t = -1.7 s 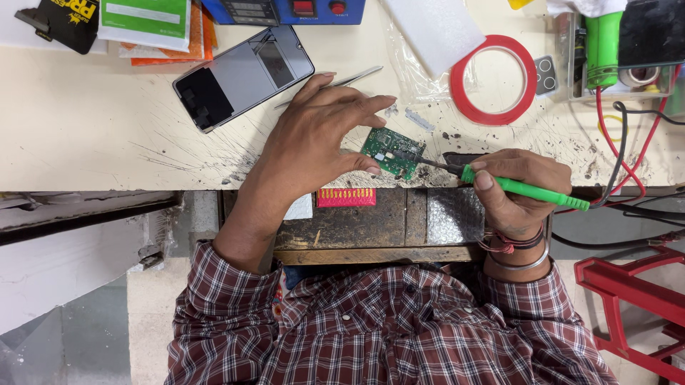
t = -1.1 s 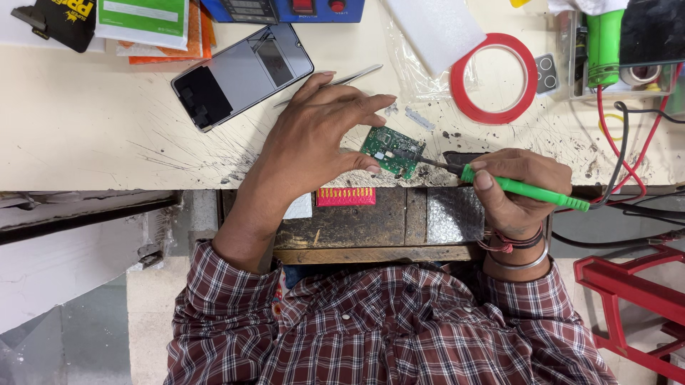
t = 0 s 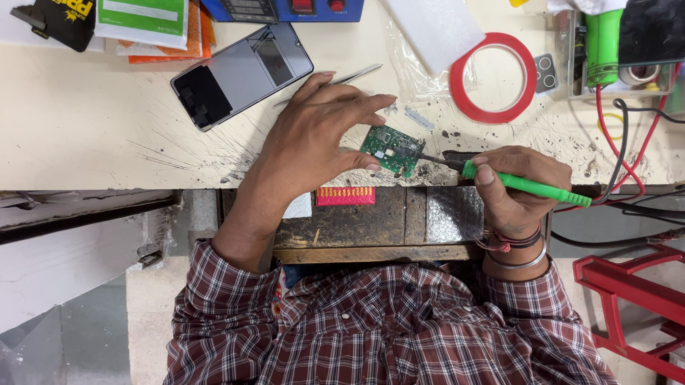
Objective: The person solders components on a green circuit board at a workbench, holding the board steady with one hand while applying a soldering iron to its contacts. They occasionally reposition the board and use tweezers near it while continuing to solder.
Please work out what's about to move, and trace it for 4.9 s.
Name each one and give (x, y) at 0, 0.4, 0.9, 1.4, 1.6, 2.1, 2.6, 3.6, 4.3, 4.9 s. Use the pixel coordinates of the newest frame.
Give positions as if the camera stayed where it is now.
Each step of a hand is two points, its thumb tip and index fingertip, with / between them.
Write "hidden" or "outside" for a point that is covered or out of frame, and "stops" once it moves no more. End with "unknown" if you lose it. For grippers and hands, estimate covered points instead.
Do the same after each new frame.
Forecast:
green-handled soldering iron: (498, 178) (494, 181) (494, 183) (493, 183) (493, 183) (496, 180) (495, 181) (493, 182) (469, 184) (468, 180)
small green circuit board: (392, 151) (391, 151) (392, 151) (392, 150) (393, 150) (393, 151) (393, 150) (391, 151) (375, 152) (380, 150)
left hand: (375, 171)/(393, 98) (375, 170)/(391, 98) (376, 170)/(391, 97) (377, 170)/(390, 96) (378, 170)/(390, 94) (377, 171)/(391, 94) (378, 169)/(390, 94) (377, 170)/(389, 95) (361, 171)/(373, 97) (366, 167)/(378, 93)
right hand: (481, 163)/(482, 165) (478, 165)/(481, 166) (477, 169)/(482, 168) (477, 171)/(481, 169) (478, 170)/(482, 168) (482, 166)/(483, 168) (481, 165)/(484, 166) (480, 170)/(482, 168) (446, 173)/(451, 168) (449, 171)/(454, 171)

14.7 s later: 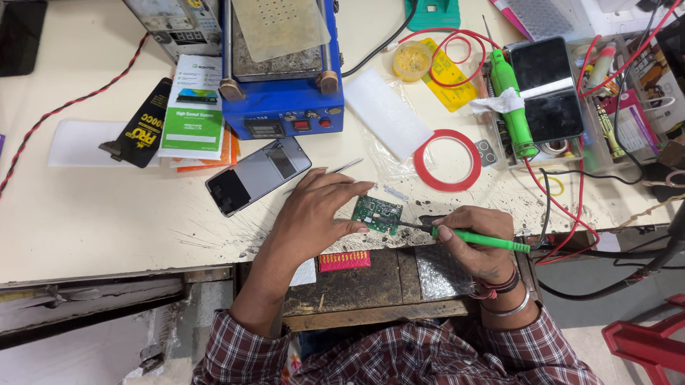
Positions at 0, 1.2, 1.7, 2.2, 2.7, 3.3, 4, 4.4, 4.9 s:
green-handled soldering iron: (457, 235) (457, 238) (458, 238) (458, 238) (458, 239) (467, 235) (497, 238) (492, 236) (481, 237)
right hand: (441, 225)/(445, 228) (439, 229)/(445, 231) (439, 228)/(444, 232) (439, 228)/(445, 232) (440, 228)/(445, 231) (449, 226)/(452, 230) (488, 220)/(489, 223) (483, 218)/(483, 224) (465, 221)/(468, 225)

